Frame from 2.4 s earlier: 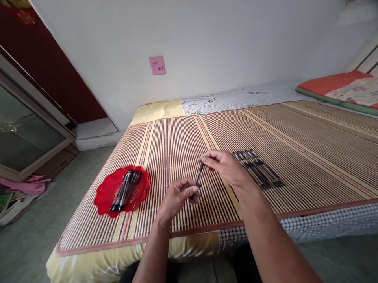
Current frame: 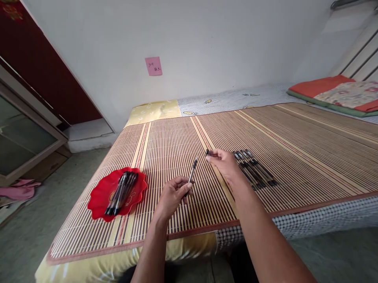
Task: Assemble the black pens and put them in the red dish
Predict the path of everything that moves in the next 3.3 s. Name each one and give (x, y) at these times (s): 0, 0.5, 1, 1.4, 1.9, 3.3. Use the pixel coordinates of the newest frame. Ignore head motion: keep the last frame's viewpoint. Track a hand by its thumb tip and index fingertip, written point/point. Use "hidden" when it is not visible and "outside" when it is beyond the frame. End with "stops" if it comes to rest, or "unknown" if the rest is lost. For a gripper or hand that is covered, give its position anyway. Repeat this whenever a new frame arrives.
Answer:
black pen: (191, 175) (194, 177) (193, 174) (187, 171) (119, 191) (118, 194)
black and clear pen cap: (211, 153) (208, 150) (197, 158) (190, 157) hidden hidden
left hand: (195, 183)/(193, 186) (196, 186)/(195, 188) (193, 183)/(193, 188) (190, 182)/(185, 184) (116, 197)/(115, 201) (108, 202)/(112, 197)
right hand: (205, 157)/(206, 156) (208, 151)/(209, 151) (195, 161)/(196, 161) (191, 162)/(190, 164) (189, 170)/(190, 171) (185, 175)/(186, 177)

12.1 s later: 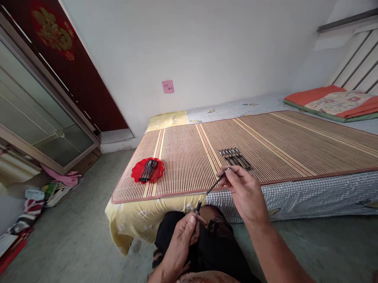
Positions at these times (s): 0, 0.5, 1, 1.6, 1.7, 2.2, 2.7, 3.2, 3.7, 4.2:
black ink refill with tip: (217, 182) (216, 187) (208, 190) hidden hidden hidden hidden hidden hidden hidden
left hand: (195, 215)/(201, 230) (197, 216)/(205, 230) (196, 211)/(205, 221) (196, 211)/(205, 222) (196, 211)/(205, 222) (198, 212)/(204, 220) (198, 212)/(204, 220) (198, 212)/(204, 220) (200, 215)/(205, 224) (205, 220)/(196, 227)
right hand: (226, 170)/(221, 170) (228, 171)/(224, 170) (211, 181)/(206, 181) (202, 188)/(195, 191) (201, 190)/(195, 191) (201, 188)/(196, 189) (200, 189)/(196, 192) (199, 191)/(198, 194) (199, 193)/(198, 197) (196, 195)/(198, 202)

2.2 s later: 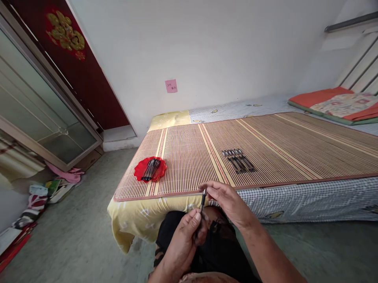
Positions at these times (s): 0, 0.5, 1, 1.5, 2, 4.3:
pen barrel with black grip: (201, 210) (201, 210) (201, 210) (203, 213) (201, 215) (176, 214)
left hand: (202, 212)/(207, 220) (202, 212)/(207, 220) (201, 212)/(207, 220) (203, 215)/(208, 224) (208, 221)/(199, 227) (178, 219)/(181, 225)
right hand: (205, 188)/(200, 189) (204, 190)/(200, 192) (203, 191)/(202, 194) (202, 193)/(202, 198) (200, 195)/(201, 202) (204, 167)/(201, 167)

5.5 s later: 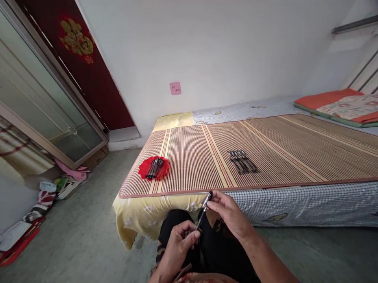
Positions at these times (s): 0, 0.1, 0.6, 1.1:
pen barrel with black grip: (200, 220) (200, 221) (199, 223) (188, 223)
black and clear pen cap: (209, 198) (211, 194) (202, 208) (190, 207)
left hand: (201, 231)/(197, 239) (201, 231)/(199, 239) (201, 229)/(198, 237) (189, 226)/(190, 230)
right hand: (207, 199)/(205, 199) (210, 196)/(208, 195) (201, 211)/(200, 211) (201, 227)/(196, 235)

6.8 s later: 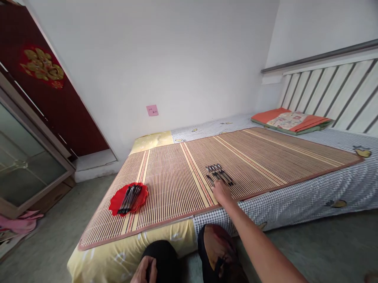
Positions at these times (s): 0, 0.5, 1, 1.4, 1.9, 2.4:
pen barrel with black grip: (210, 181) (205, 182) (204, 182) (198, 184) (172, 200) (161, 225)
black ink refill with tip: hidden hidden hidden hidden (179, 205) (171, 223)
right hand: (214, 187)/(214, 187) (214, 186)/(211, 184) (208, 186)/(208, 186) (204, 189)/(201, 188) (178, 211)/(181, 213) (172, 237)/(173, 237)

